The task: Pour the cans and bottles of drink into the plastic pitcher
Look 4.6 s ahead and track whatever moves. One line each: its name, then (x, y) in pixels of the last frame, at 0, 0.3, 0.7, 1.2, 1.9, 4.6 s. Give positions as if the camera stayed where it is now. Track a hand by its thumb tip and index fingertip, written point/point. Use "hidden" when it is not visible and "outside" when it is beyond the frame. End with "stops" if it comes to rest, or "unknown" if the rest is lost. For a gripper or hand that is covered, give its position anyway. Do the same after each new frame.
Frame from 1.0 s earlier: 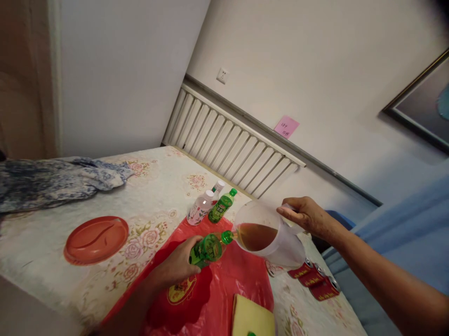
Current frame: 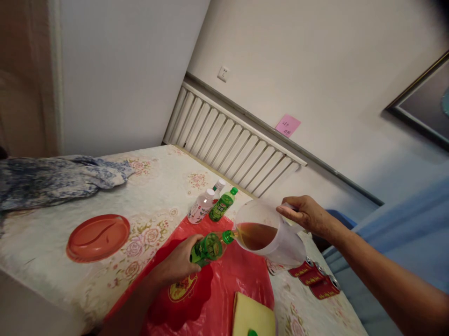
translucent plastic pitcher: (269, 234) (269, 235) (269, 235) (270, 235) (269, 235) (242, 247)
right hand: (275, 207)/(292, 217) (276, 208)/(291, 218) (275, 207)/(291, 218) (274, 208)/(291, 218) (273, 208)/(291, 217) outside/(253, 334)

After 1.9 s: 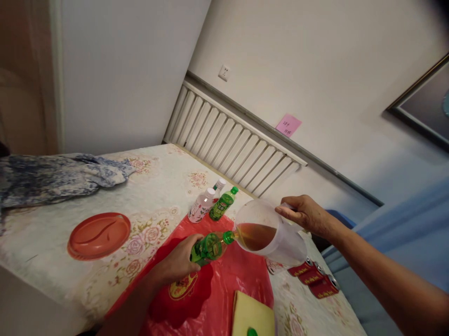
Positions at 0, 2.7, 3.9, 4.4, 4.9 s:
translucent plastic pitcher: (270, 234) (254, 232) stops
green bottle cap: (252, 331) (257, 334) (233, 228) stops
right hand: (274, 207)/(291, 216) outside/(252, 332) (233, 235)/(228, 229) (229, 236)/(224, 230) (228, 234)/(223, 224)

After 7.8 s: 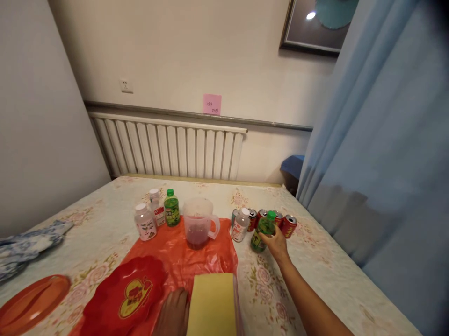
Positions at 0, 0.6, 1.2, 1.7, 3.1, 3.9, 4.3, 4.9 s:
green plastic tea bottle: (263, 233) (256, 228) stops
green bottle cap: (272, 215) (260, 212) stops
stack of folded cloths with yellow top: (213, 306) (213, 306) (213, 306) (213, 306) (213, 306) (214, 325) (216, 324) (222, 330)
left hand: (187, 304)/(190, 297) (188, 303)/(189, 297) (185, 304)/(188, 297) (185, 305)/(187, 295) (183, 306)/(188, 306) (192, 323)/(190, 321) (202, 320)/(199, 313) (209, 328)/(217, 292)
right hand: (260, 232)/(266, 225) (252, 230)/(259, 223) (251, 239)/(256, 234) (252, 240)/(257, 232) (261, 287)/(257, 280) stops

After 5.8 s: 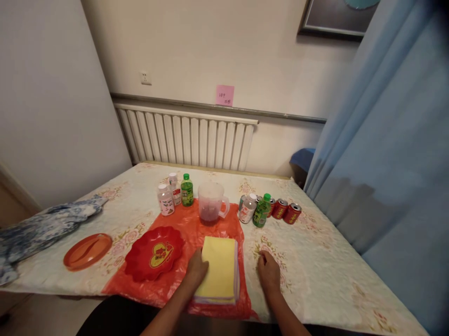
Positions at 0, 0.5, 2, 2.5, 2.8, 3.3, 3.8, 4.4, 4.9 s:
green plastic tea bottle: (187, 191) (187, 191) (187, 191) (187, 191) (187, 191) (185, 197) (170, 208) (165, 221) (164, 223)
green bottle cap: (186, 176) (186, 176) (186, 176) (186, 176) (186, 176) (184, 184) (166, 188) (154, 192) (173, 228)
stack of folded cloths with yellow top: (217, 269) (175, 245) stops
left hand: (206, 265)/(207, 251) (225, 266)/(227, 249) (207, 251)/(214, 246) (161, 229)/(168, 227) (156, 227)/(162, 225) (157, 226)/(162, 224) (158, 225)/(153, 211) (153, 229)/(155, 212) (154, 229)/(156, 215)
right hand: (263, 257)/(258, 253) (263, 257)/(258, 253) (225, 249)/(226, 245) (204, 229)/(204, 230) (184, 185)/(182, 183) (183, 185)/(180, 183) (167, 190)/(163, 190) (158, 194)/(160, 193) (176, 225)/(178, 226)

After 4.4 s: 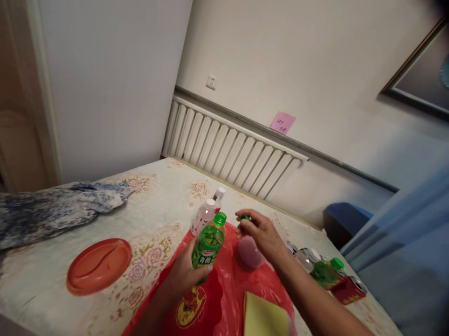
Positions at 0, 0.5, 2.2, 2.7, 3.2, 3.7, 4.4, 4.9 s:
translucent plastic pitcher: (253, 250) (253, 250) (271, 243) (276, 251) (275, 253) (276, 251) (280, 250) (281, 250)
green plastic tea bottle: (208, 246) (206, 249) (209, 260) (211, 265) (212, 266) (212, 267) stops
green bottle cap: (245, 219) (221, 264) (219, 271) hidden hidden hidden hidden hidden
left hand: (210, 264)/(209, 235) (210, 265)/(207, 238) (210, 276)/(211, 245) (205, 286)/(216, 252) unknown
right hand: (241, 221)/(236, 216) (219, 257)/(217, 257) (298, 225)/(304, 239) (299, 227)/(310, 241) (293, 227)/(306, 238) (292, 226)/(307, 236) (290, 226)/(303, 236) (289, 225)/(302, 234)

